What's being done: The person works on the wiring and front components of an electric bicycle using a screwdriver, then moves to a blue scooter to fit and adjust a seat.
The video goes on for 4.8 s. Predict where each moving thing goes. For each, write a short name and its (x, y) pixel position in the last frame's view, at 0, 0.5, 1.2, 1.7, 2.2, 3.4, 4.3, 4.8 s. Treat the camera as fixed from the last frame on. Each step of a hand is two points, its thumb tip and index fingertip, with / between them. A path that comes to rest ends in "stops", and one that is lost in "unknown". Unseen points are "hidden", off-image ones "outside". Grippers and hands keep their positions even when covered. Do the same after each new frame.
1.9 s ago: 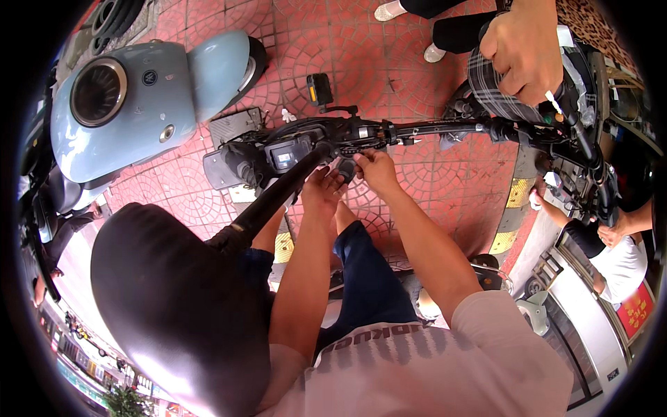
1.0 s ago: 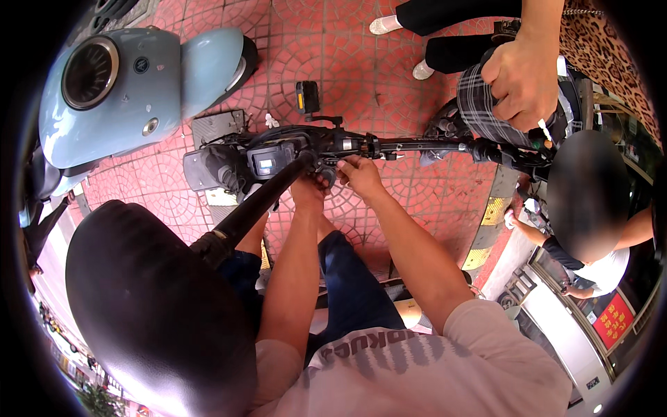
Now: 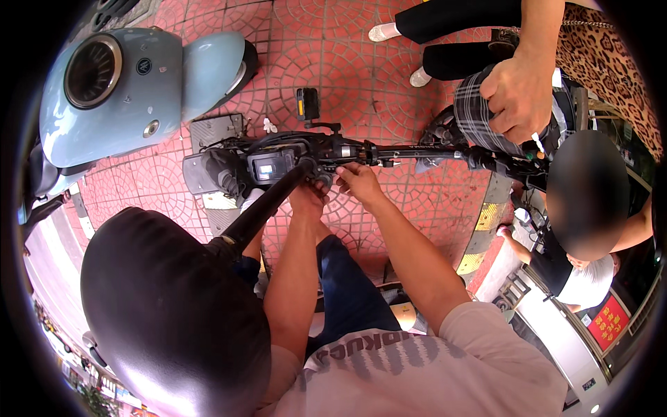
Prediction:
black bicycle saddle with seatpost: (185, 292) (184, 300) (163, 273) (154, 268) (154, 261) (168, 287) (177, 299) (170, 312)
left hand: (301, 170)/(310, 180) (256, 212)/(236, 183) (214, 198)/(223, 197) (221, 183)/(220, 175) (229, 171)/(227, 162) (245, 200)/(232, 182) (259, 219)/(253, 222) (244, 215)/(241, 225)
right hand: (339, 169)/(337, 174) (248, 211)/(247, 181) (247, 215)/(242, 205) (275, 191)/(279, 170) (427, 255)/(423, 260) (286, 210)/(282, 166) (261, 196)/(269, 187) (268, 213)/(268, 202)

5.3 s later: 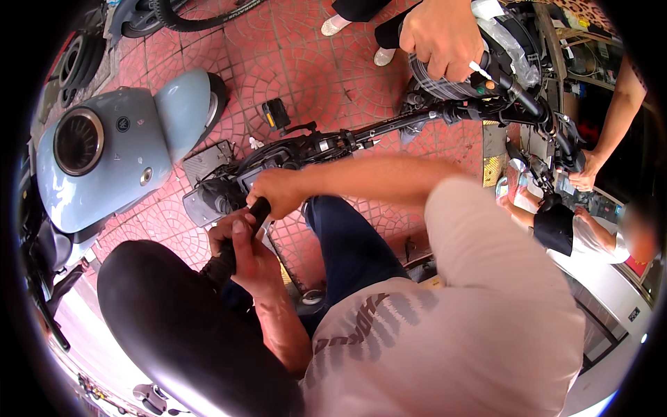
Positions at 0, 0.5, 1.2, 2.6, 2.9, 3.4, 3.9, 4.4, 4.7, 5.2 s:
black bicycle saddle with seatpost: (196, 318) (192, 330) (187, 340) (138, 305) (151, 356) (89, 292) (83, 300) (81, 276) (69, 300) (58, 312)
right hand: (268, 212)/(269, 206) (262, 220)/(260, 208) (274, 219)/(270, 214) (264, 199)/(265, 186) (273, 190)/(268, 194) (275, 161)/(259, 162) (258, 160)/(260, 170) (272, 160)/(265, 163) (260, 156)/(258, 167) (268, 158)/(263, 163)

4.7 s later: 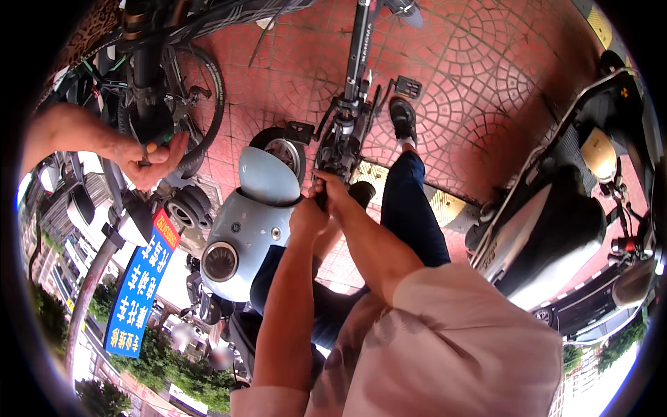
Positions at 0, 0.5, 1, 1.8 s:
black bicycle saddle with seatpost: (245, 339) (233, 348) (291, 342) (279, 331)
left hand: (322, 213)/(316, 212) (322, 210)/(311, 204) (326, 217)/(320, 216) (315, 261)/(308, 263)
right hand: (313, 170)/(318, 179) (318, 167)/(317, 175) (310, 175)/(311, 181) (300, 200)/(303, 206)

